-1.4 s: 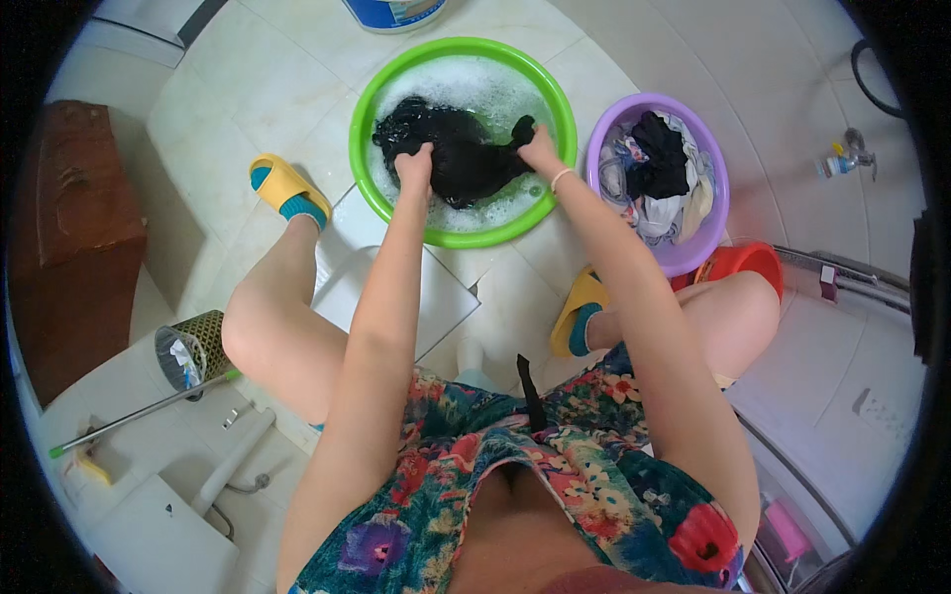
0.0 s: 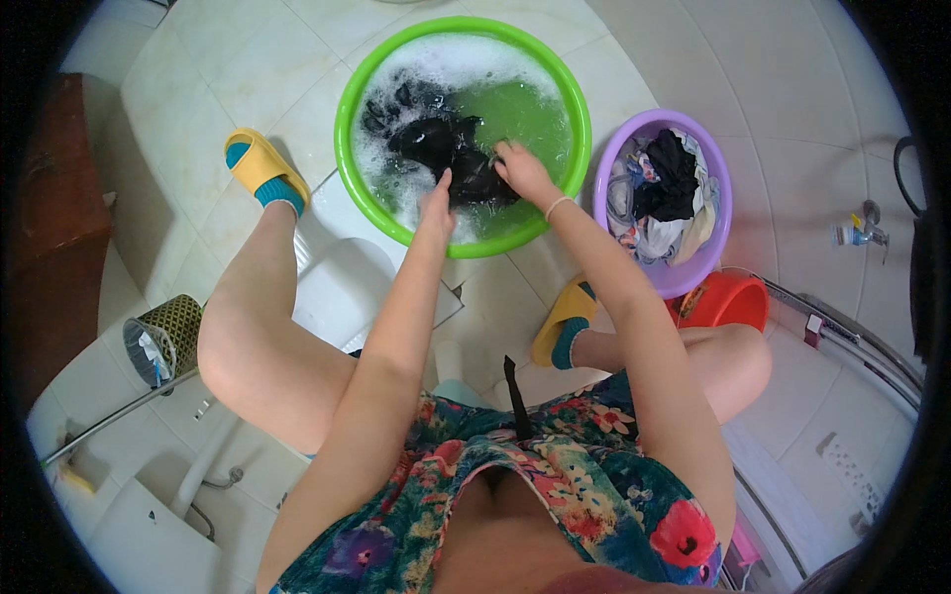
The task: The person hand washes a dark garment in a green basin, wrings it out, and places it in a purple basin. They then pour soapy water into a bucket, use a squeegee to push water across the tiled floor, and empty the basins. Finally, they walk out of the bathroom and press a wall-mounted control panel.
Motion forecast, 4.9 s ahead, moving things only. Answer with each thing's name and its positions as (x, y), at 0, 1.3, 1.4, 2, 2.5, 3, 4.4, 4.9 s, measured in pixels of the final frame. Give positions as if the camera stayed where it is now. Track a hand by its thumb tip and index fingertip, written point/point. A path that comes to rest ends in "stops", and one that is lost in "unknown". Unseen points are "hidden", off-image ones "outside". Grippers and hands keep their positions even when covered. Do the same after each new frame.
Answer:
black garment: (450, 153) (451, 151) (442, 152) (460, 147) (475, 154) (471, 177) (483, 162) (458, 166)
left hand: (452, 171)/(449, 174) (443, 170)/(438, 174) (442, 168)/(446, 172) (453, 155)/(473, 157) (459, 164)/(459, 165) (465, 128)/(472, 135) (538, 165)/(536, 163) (461, 139)/(457, 131)
right hand: (499, 167)/(500, 148) (492, 157)/(505, 147) (487, 157)/(490, 153) (503, 146)/(516, 139) (501, 147)/(503, 142) (489, 197)/(503, 215) (523, 128)/(505, 131) (508, 142)/(486, 155)

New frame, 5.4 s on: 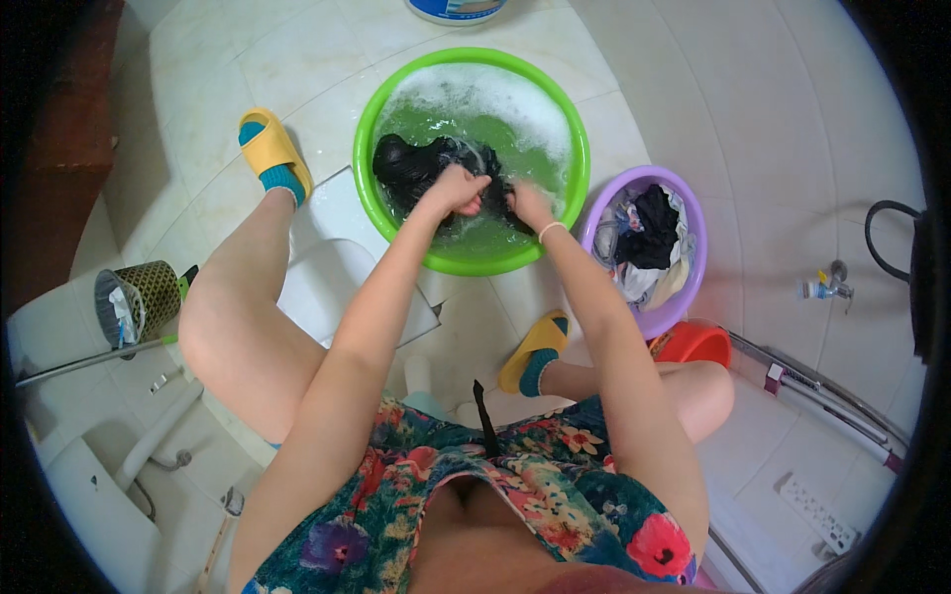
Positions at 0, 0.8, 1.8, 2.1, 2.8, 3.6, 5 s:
black garment: (443, 174) (469, 174) (459, 178) (458, 166) (464, 182) (474, 177) (485, 185)
left hand: (492, 177)/(480, 192) (488, 175)/(500, 176) (491, 175)/(504, 175) (465, 185)/(462, 189) (476, 165)/(492, 174) (478, 185)/(496, 200) (486, 175)/(499, 182)
right hand: (517, 195)/(520, 180) (522, 158)/(533, 162) (497, 186)/(506, 183) (508, 202)/(514, 183) (463, 225)/(470, 222) (514, 178)/(509, 177) (498, 208)/(490, 213)

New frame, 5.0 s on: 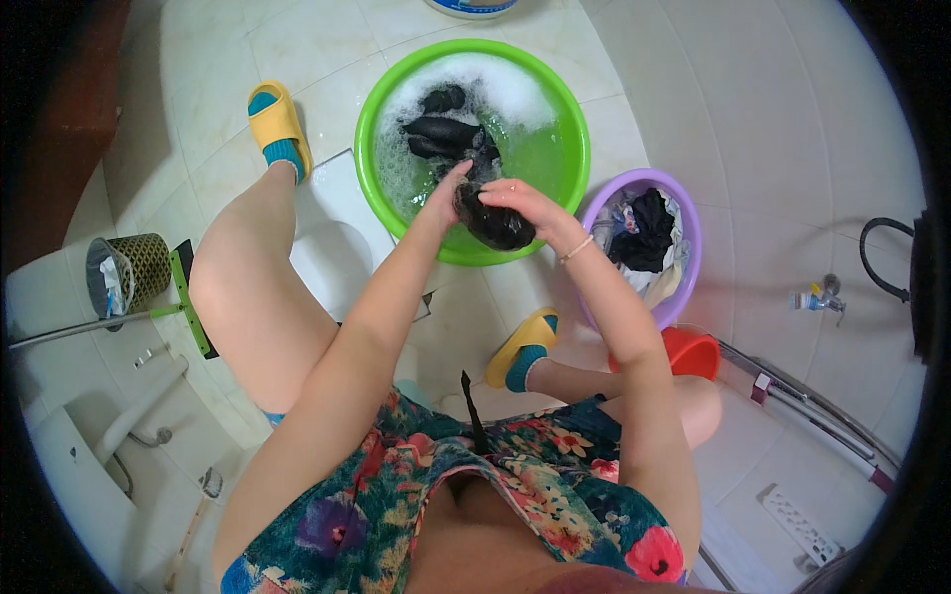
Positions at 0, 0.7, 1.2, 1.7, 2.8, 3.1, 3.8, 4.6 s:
black garment: (474, 175) (481, 166) (483, 177) (489, 174) (481, 173) (466, 177) (544, 136) (536, 160)
left hand: (474, 166)/(487, 174) (512, 235)/(510, 217) (460, 200)/(460, 170) (469, 155)/(482, 124) (454, 189)/(449, 170) (437, 199)/(435, 184) (507, 202)/(488, 114) (458, 140)/(459, 117)
right hand: (486, 197)/(478, 201) (509, 194)/(517, 176) (510, 189)/(518, 179) (527, 159)/(525, 142) (497, 196)/(495, 179) (497, 183)/(491, 172) (635, 101)/(629, 78) (696, 196)/(704, 176)

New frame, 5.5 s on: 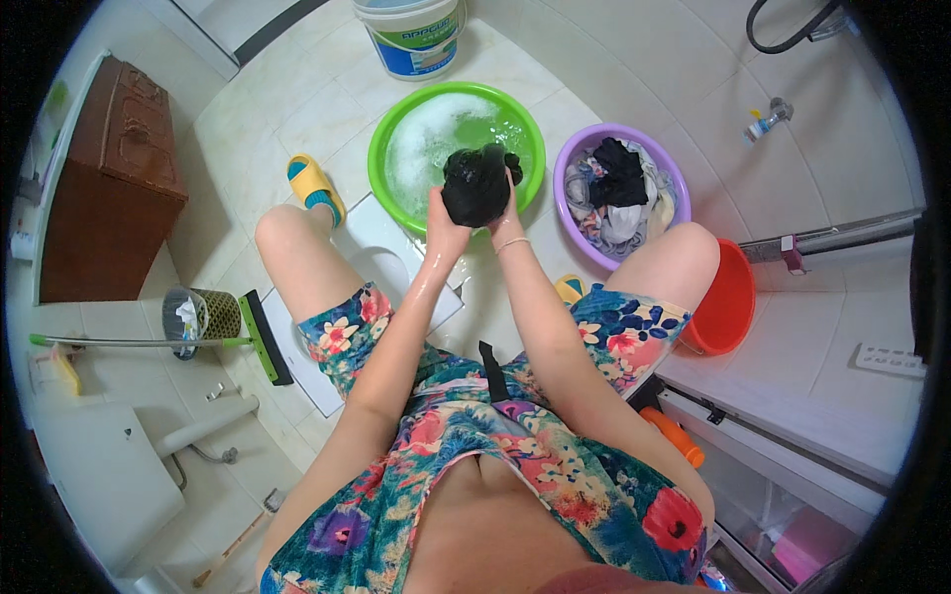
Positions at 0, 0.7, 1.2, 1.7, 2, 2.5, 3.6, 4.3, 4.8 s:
black garment: (477, 184) (456, 204) (460, 219) (439, 202) (442, 207) (455, 211) (444, 210) (438, 195) (447, 194)
left hand: (470, 210)/(456, 194) (475, 209)/(461, 201) (487, 226)/(473, 208) (429, 202)/(465, 186) (439, 210)/(473, 192) (479, 220)/(488, 215) (457, 206)/(483, 201) (431, 195)/(463, 180) (466, 205)/(486, 203)
right hand: (502, 161)/(479, 155) (469, 184)/(462, 184) (465, 208)/(478, 200) (506, 172)/(491, 185) (503, 183)/(469, 179) (469, 166)/(460, 174) (512, 158)/(503, 159) (528, 168)/(487, 160) (482, 145)/(469, 157)

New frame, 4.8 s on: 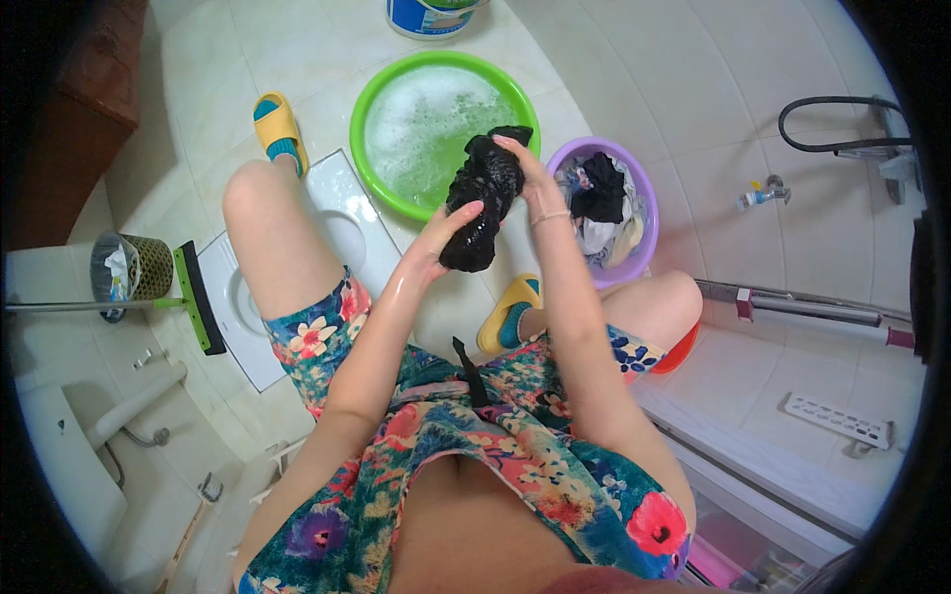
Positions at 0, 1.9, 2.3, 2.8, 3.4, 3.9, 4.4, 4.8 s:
black garment: (483, 198) (599, 186) (597, 197) stops
left hand: (478, 203)/(491, 201) (454, 228)/(440, 217) (431, 217)/(413, 209) (423, 220)/(409, 211) (398, 178)/(391, 177) (369, 188)/(370, 193) (374, 182)/(363, 190) (379, 184)/(367, 191)
right hand: (500, 138)/(479, 145) (592, 177)/(608, 163) (477, 196)/(479, 187) (479, 210)/(483, 207) (500, 197)/(517, 196) (481, 200)/(495, 200) stops

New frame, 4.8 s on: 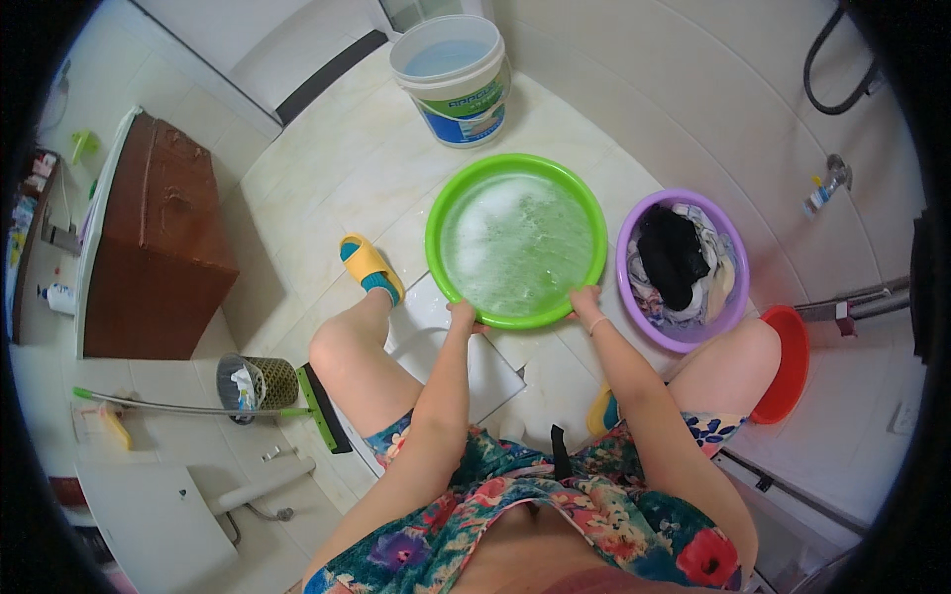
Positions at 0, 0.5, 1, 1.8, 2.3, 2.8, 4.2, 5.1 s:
left hand: (467, 296)/(459, 303) (465, 297)/(459, 304) (467, 296)/(458, 302) (471, 298)/(462, 305) (459, 269)/(425, 262) (226, 200)/(223, 194) (494, 236)/(484, 243) (205, 213)/(215, 214)
right hand: (570, 291)/(587, 288) (570, 289)/(586, 287) (571, 288)/(586, 286) (523, 303)/(524, 294) (514, 333)/(513, 312) (532, 326)/(529, 313) (533, 337)/(539, 324) (621, 187)/(622, 192)

